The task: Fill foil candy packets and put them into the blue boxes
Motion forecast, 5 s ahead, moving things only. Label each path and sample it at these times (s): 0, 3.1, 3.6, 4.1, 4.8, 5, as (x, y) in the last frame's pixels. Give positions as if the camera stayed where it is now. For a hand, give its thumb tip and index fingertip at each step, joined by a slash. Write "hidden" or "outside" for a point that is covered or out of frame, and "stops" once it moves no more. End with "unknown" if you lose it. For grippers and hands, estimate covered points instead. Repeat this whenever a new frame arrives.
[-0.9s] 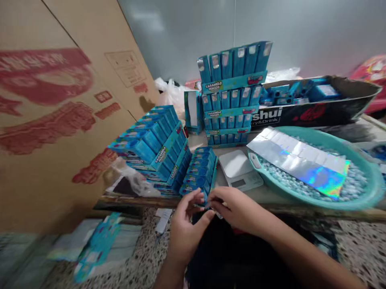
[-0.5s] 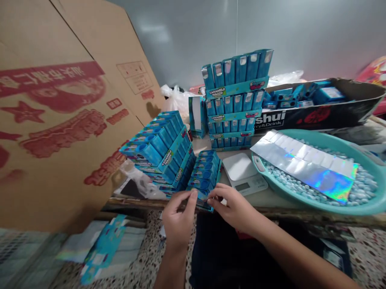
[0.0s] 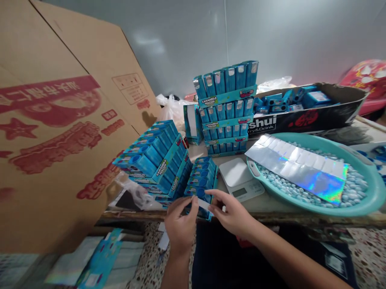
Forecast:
white digital scale: (240, 178) outside outside stops
holographic sticker sheet: (298, 167) (298, 167) (280, 139) (279, 146) (292, 154) (290, 157)
holographic sticker strip: hidden hidden hidden hidden (295, 166) (274, 166)
right hand: (209, 206)/(202, 197) outside (294, 159)/(304, 154) (299, 161)/(303, 158) (307, 167)/(306, 166) (311, 167)/(308, 165)

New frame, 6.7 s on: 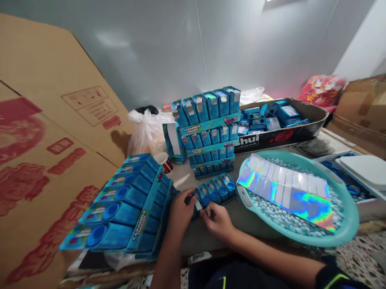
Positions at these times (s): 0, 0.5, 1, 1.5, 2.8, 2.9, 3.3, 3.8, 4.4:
holographic sticker sheet: (286, 191) (286, 191) (272, 174) (272, 174) (273, 178) (272, 177) (279, 176) (284, 184) (284, 184)
holographic sticker strip: hidden hidden hidden hidden hidden hidden (294, 185) (252, 189) (221, 208)
left hand: (193, 196)/(195, 188) (235, 185)/(240, 182) (293, 190)/(293, 184) (293, 190)/(296, 184) (304, 206)/(306, 190) (304, 206)/(305, 189) (298, 195)/(303, 184) (267, 190)/(266, 181) (221, 211)/(224, 209)
right hand: (202, 211)/(209, 217) (274, 204)/(277, 207) (303, 189)/(302, 185) (303, 189)/(302, 185) outside/(358, 213) outside/(378, 211) (356, 169)/(328, 153) (273, 194)/(260, 188) (223, 202)/(220, 207)

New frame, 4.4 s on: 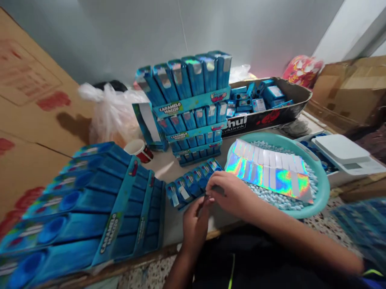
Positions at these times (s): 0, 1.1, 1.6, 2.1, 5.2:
holographic sticker strip: (209, 197) (198, 190) stops
left hand: (210, 201)/(212, 198) (205, 197)/(205, 200) (199, 196)/(204, 199) unknown
right hand: (211, 192)/(208, 198) (196, 183)/(194, 185) (191, 181)/(189, 183) (190, 181)/(182, 170) unknown

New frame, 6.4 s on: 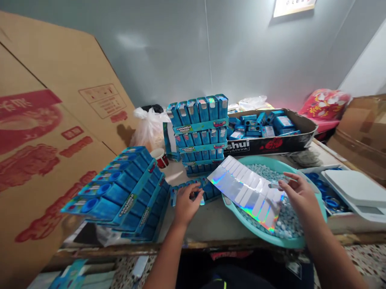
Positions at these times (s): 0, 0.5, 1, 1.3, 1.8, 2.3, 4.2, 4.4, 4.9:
holographic sticker sheet: (247, 190) (248, 191) (247, 191) (247, 190) (247, 190) (247, 191) (270, 185) stops
holographic sticker strip: (200, 198) (200, 197) (206, 207) (203, 195) (202, 193) (199, 187) hidden hidden (201, 190)
holographic sticker strip: hidden hidden hidden hidden hidden hidden (238, 183) (222, 189) (208, 193)
left hand: (201, 192)/(200, 185) (202, 197)/(200, 193) (208, 205)/(207, 201) (203, 200)/(203, 189) (201, 200)/(203, 188) (200, 193)/(198, 180) (221, 180)/(228, 174) (217, 192)/(217, 189) (211, 198)/(212, 201)
right hand: (279, 180)/(282, 175) (279, 179)/(282, 174) (279, 179)/(282, 174) (279, 179)/(282, 174) (279, 179)/(281, 174) (279, 180)/(280, 175) (249, 185)/(244, 175) (226, 183)/(224, 181) (208, 182)/(202, 177)

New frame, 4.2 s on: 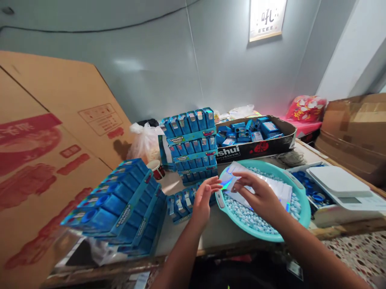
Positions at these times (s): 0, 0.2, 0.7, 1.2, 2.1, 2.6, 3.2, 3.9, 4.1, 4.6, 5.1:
holographic sticker sheet: (259, 188) (259, 188) (259, 188) (259, 188) (259, 188) (259, 188) (253, 189) (248, 184) (248, 184) (253, 179) (287, 185)
holographic sticker strip: (226, 184) (212, 191) (202, 198) (204, 197) (204, 194) (204, 190) (204, 190) (204, 190) (204, 190) (204, 190) hidden
left hand: (211, 183)/(219, 178) (208, 195)/(210, 193) (205, 203)/(208, 206) (207, 201)/(214, 203) (208, 200)/(215, 208) unknown
right hand: (235, 185)/(231, 177) (215, 185)/(214, 184) (202, 187)/(196, 184) (202, 189)/(198, 191) (205, 187)/(204, 189) (205, 182)/(200, 179) (267, 209)/(264, 203) (259, 215)/(261, 199) (258, 214)/(258, 203) (279, 202)/(274, 204) (300, 195)/(285, 189)

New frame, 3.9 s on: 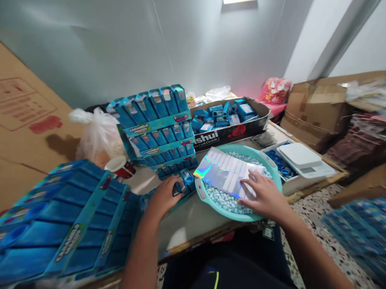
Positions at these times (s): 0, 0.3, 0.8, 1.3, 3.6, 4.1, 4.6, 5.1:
holographic sticker sheet: (228, 173) (229, 173) (233, 169) (268, 174) (180, 233) (242, 171) (221, 195) (221, 195)
holographic sticker strip: hidden hidden hidden hidden hidden (191, 193) (169, 197) (168, 211)
left hand: (180, 195)/(180, 184) (179, 197)/(174, 177) (231, 182)/(238, 185) (248, 193)/(249, 199) (211, 225)/(202, 213) (187, 193)/(183, 193) (163, 197)/(157, 191) (159, 207)/(162, 207)
right hand: (240, 201)/(241, 185) (239, 202)/(239, 190) (258, 188)/(254, 190) (279, 181)/(264, 175) (221, 210)/(215, 207) (267, 171)/(270, 162) (193, 220)/(190, 213) (189, 218)/(188, 196)

